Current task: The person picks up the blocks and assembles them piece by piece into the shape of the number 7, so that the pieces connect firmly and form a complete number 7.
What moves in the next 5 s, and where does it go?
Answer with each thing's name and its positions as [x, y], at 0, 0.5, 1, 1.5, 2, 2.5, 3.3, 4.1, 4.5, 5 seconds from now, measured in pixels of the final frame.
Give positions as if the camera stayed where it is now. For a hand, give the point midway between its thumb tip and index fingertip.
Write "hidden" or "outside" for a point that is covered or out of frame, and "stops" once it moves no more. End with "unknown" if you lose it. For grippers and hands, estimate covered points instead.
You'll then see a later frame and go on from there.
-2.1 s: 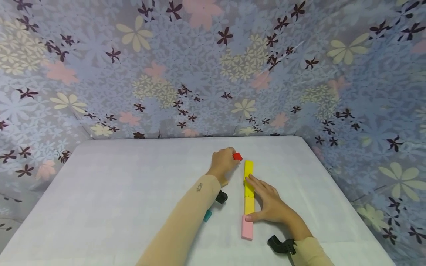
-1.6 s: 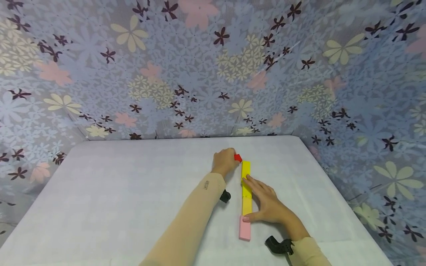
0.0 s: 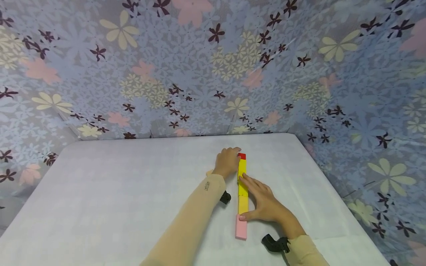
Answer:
tan wooden block: [216, 180] [216, 180] [214, 178] [214, 180] [217, 174] [224, 158] [230, 157] stops
left hand: [245, 153] [228, 160] [221, 176] [216, 178] [220, 172] [227, 157] [231, 157] [230, 153] [221, 164] [204, 198]

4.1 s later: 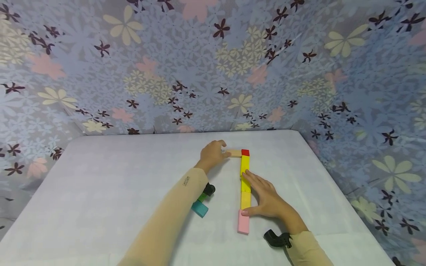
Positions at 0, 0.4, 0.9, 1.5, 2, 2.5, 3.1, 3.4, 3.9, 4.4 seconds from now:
small green block: [202, 197] [202, 197] [200, 196] [203, 191] [211, 167] [222, 153] stops
left hand: [233, 150] [224, 161] [207, 195] [211, 191] [219, 167] [227, 155] [229, 152] [227, 152] [222, 163] [210, 199]

